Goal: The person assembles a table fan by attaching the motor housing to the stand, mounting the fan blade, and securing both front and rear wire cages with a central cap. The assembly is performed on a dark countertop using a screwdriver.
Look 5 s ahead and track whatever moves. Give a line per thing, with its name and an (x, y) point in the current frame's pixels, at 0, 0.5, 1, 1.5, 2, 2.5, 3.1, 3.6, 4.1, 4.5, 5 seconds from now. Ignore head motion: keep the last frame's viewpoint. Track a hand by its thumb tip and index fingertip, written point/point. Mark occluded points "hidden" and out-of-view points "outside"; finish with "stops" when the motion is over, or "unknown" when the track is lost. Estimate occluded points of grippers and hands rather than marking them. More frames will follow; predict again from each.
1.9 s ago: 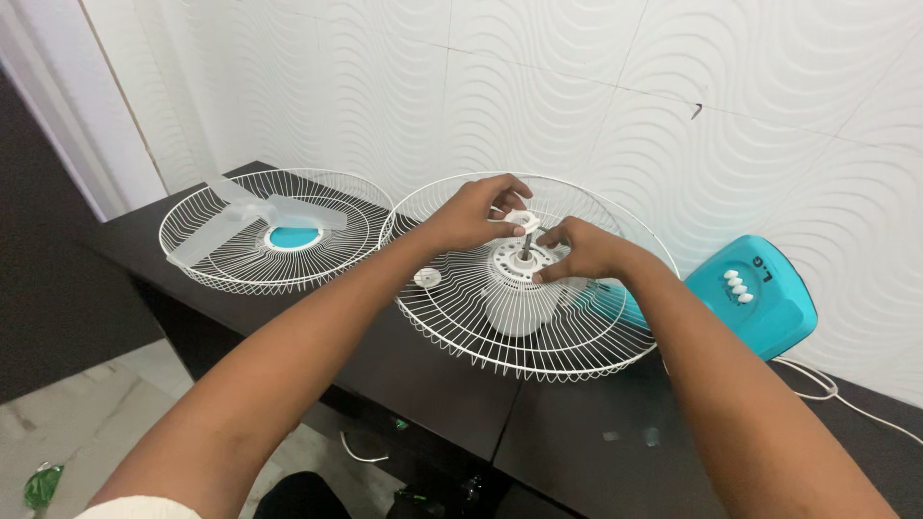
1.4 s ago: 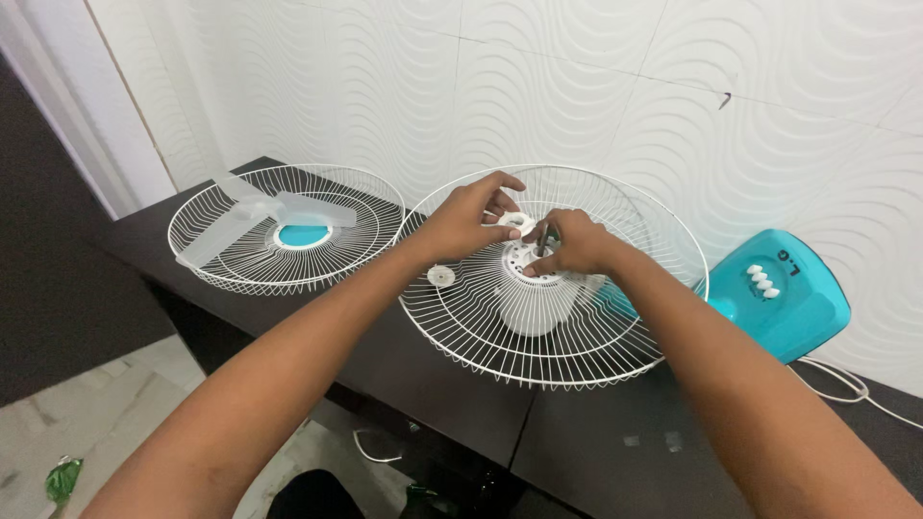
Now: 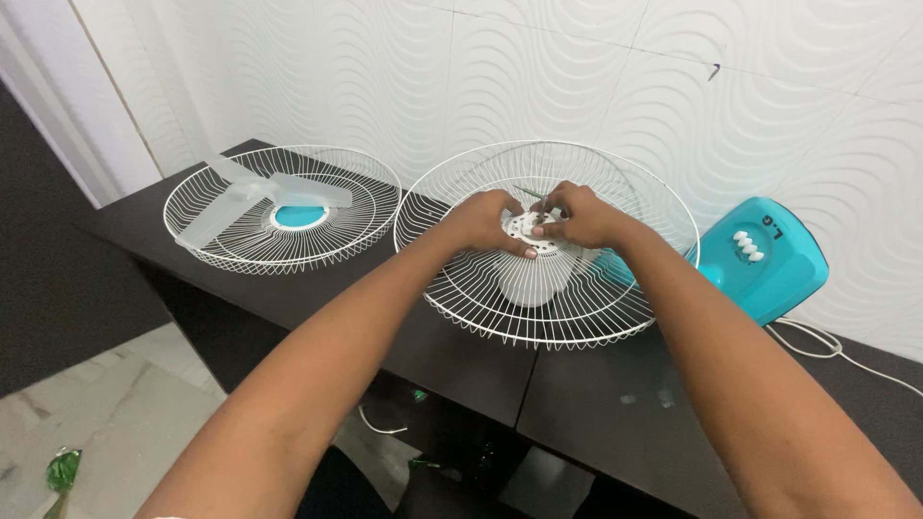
white plastic lock nut ring: (511, 219) (516, 220) (539, 218) stops
green screwdriver: (539, 198) (548, 195) (551, 194) (560, 208) (553, 208) (551, 198) (537, 195) (543, 200) (551, 202) stops

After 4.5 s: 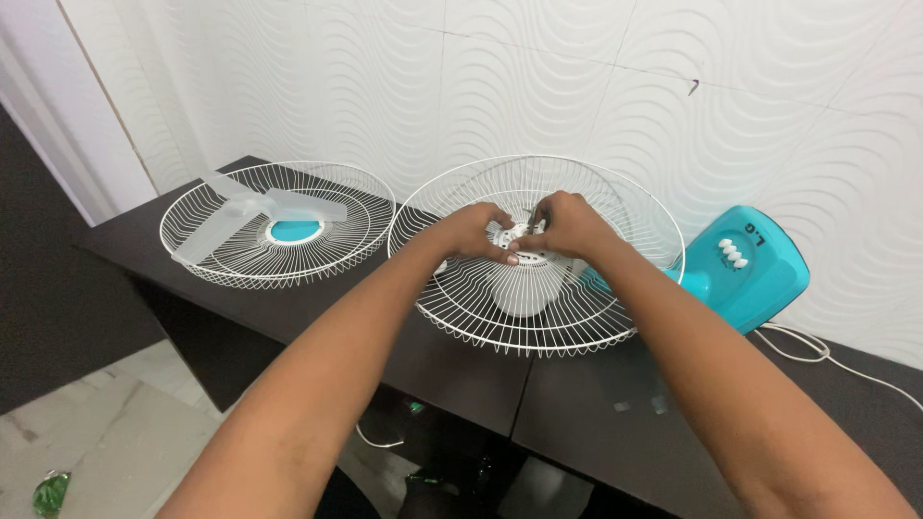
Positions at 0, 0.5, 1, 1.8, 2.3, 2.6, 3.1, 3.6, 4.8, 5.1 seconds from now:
left hand: (512, 269)/(507, 227) (511, 268)/(508, 226) (515, 251)/(506, 227) (513, 241)/(509, 228) (516, 237)/(505, 227) (518, 240)/(510, 223) (521, 230)/(507, 227) (515, 245)/(507, 226) (514, 236)/(507, 222) (515, 230)/(507, 220)
right hand: (515, 248)/(539, 228) (529, 250)/(549, 233) (539, 242)/(540, 227) (557, 235)/(553, 235) (544, 248)/(552, 240) (544, 237)/(556, 246) (543, 244)/(548, 235) (540, 223)/(545, 220) (553, 226)/(539, 220) (561, 235)/(549, 229)

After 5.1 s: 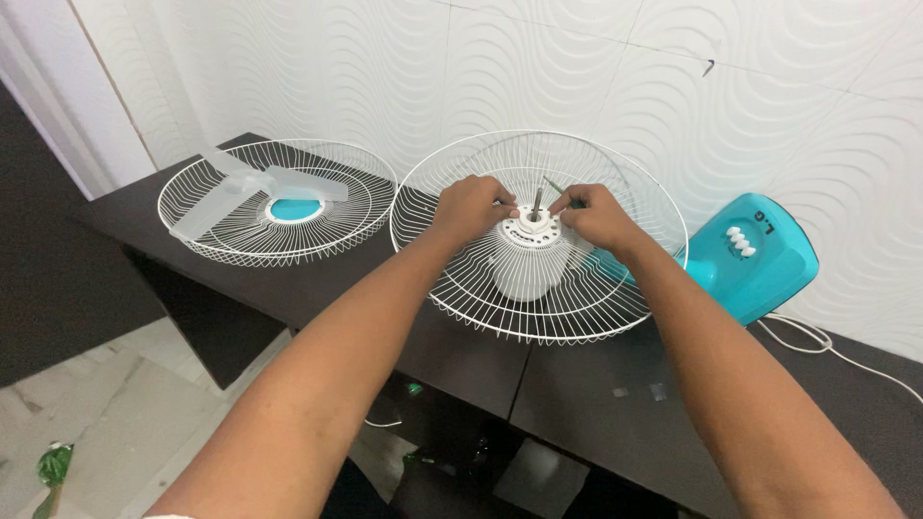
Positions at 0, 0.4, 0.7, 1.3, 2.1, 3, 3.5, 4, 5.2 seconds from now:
left hand: (518, 216)/(510, 205) (521, 238)/(508, 212) (514, 227)/(506, 212) (523, 231)/(505, 212) (515, 230)/(508, 215) (514, 216)/(509, 209) (534, 244)/(504, 213) (519, 231)/(510, 212) (532, 238)/(502, 214)

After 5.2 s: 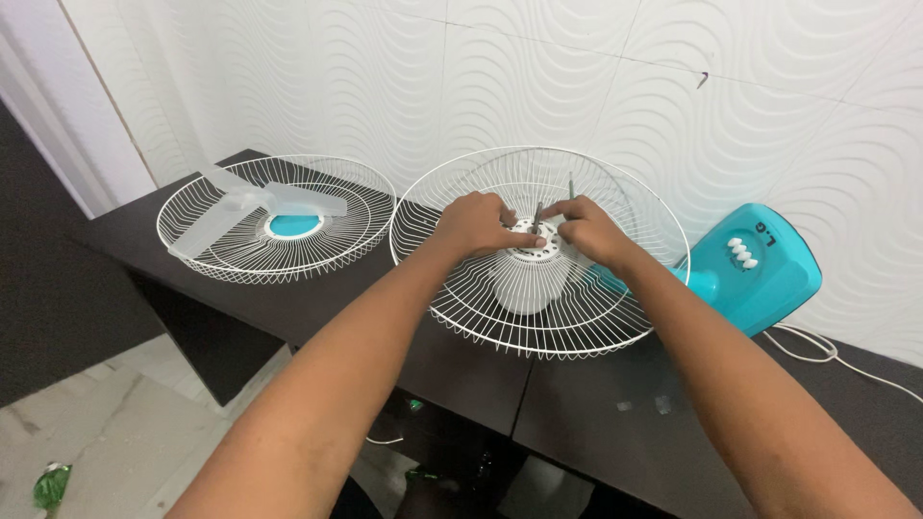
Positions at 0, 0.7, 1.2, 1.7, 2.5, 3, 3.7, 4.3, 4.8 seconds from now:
green screwdriver: (571, 192) (570, 188) (566, 195) (568, 193) (563, 192) (567, 192) (564, 197) (599, 174) (494, 187)
left hand: (535, 250)/(505, 226) (545, 250)/(505, 239) (521, 247)/(508, 235) (517, 237)/(508, 232) (551, 248)/(507, 233) (532, 250)/(506, 228) (520, 244)/(541, 183) (504, 233)/(509, 196) (319, 293)/(311, 283)
right hand: (564, 235)/(545, 221) (562, 235)/(547, 226) (568, 233)/(554, 233) (573, 235)/(552, 232) (566, 236)/(544, 221) (567, 234)/(549, 230) (568, 235)/(552, 233) (572, 202)/(564, 198) (474, 232)/(461, 207)

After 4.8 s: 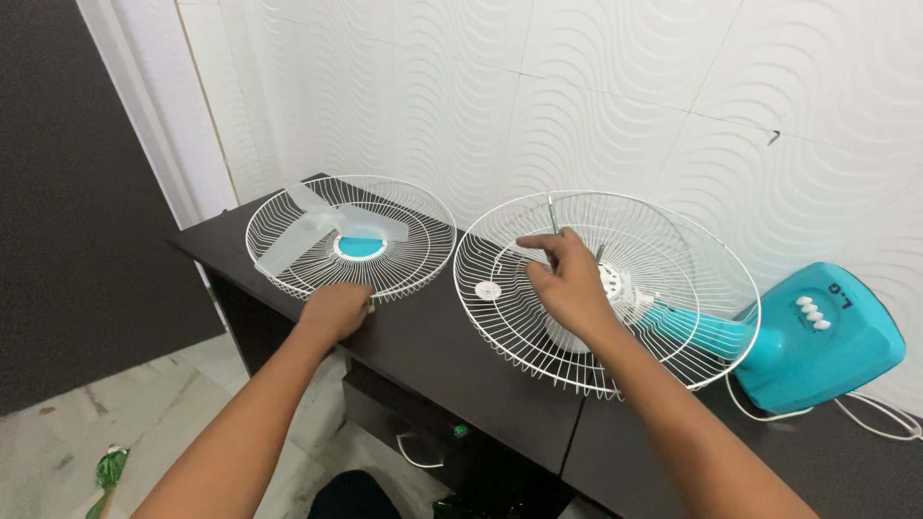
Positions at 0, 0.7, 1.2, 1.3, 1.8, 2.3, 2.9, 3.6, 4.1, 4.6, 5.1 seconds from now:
translucent three-blade fan propeller: (326, 221) (326, 221) (336, 218) (344, 195) (566, 192) (602, 250) (605, 240) (599, 258) (583, 253) (590, 254) (603, 262)
green screwdriver: (555, 226) (616, 223) (652, 258) (669, 261) (838, 247) (742, 268) (727, 265) (691, 276) (597, 215) (630, 210) (676, 203)
left hand: (373, 311)/(366, 301) (367, 261)/(358, 250) (331, 253)/(292, 215) (334, 239)/(299, 197) (514, 249)/(511, 197) (563, 272)/(561, 251) (558, 262)/(562, 244) (553, 289)/(559, 261) (565, 312)/(553, 248) (510, 284)/(488, 223) (432, 265)/(440, 249)
right hand: (533, 267)/(521, 242) (592, 272)/(576, 249) (628, 303)/(611, 279) (643, 307)/(628, 280) (695, 290)/(774, 222) (712, 300)/(710, 276) (706, 296)/(699, 283) (686, 312)/(675, 296) (590, 266)/(584, 235) (567, 249)/(589, 257) (639, 210)/(632, 231)

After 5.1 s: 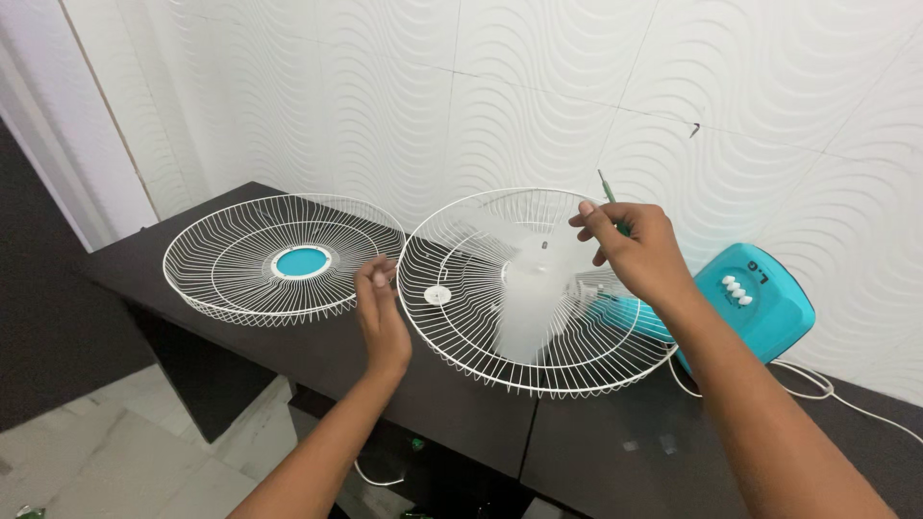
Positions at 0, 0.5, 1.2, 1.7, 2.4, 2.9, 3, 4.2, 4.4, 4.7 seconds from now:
small white blade cap: (437, 294) (428, 290) (416, 286) (347, 206) (554, 238) (546, 240) (540, 244) stops
green screwdriver: (611, 199) (603, 234) (608, 255) (631, 238) (585, 191) (567, 210) (559, 207) (565, 215) (569, 216) (576, 216)
left hand: (380, 276)/(387, 259) (443, 316)/(443, 289) (420, 293)/(419, 278) (352, 205)/(347, 193) (549, 225)/(545, 229) (547, 280)/(520, 211) (550, 278)/(520, 208) (548, 273)/(522, 234) (551, 274)/(524, 235) (549, 256)/(520, 226)
right hand: (579, 208)/(574, 228) (573, 259)/(579, 261) (575, 280)/(584, 279) (589, 275)/(588, 263) (561, 247)/(559, 220) (544, 232)/(562, 253) (538, 238)/(556, 253) (538, 241)/(548, 246) (571, 210)/(560, 254) (564, 219)/(548, 243)

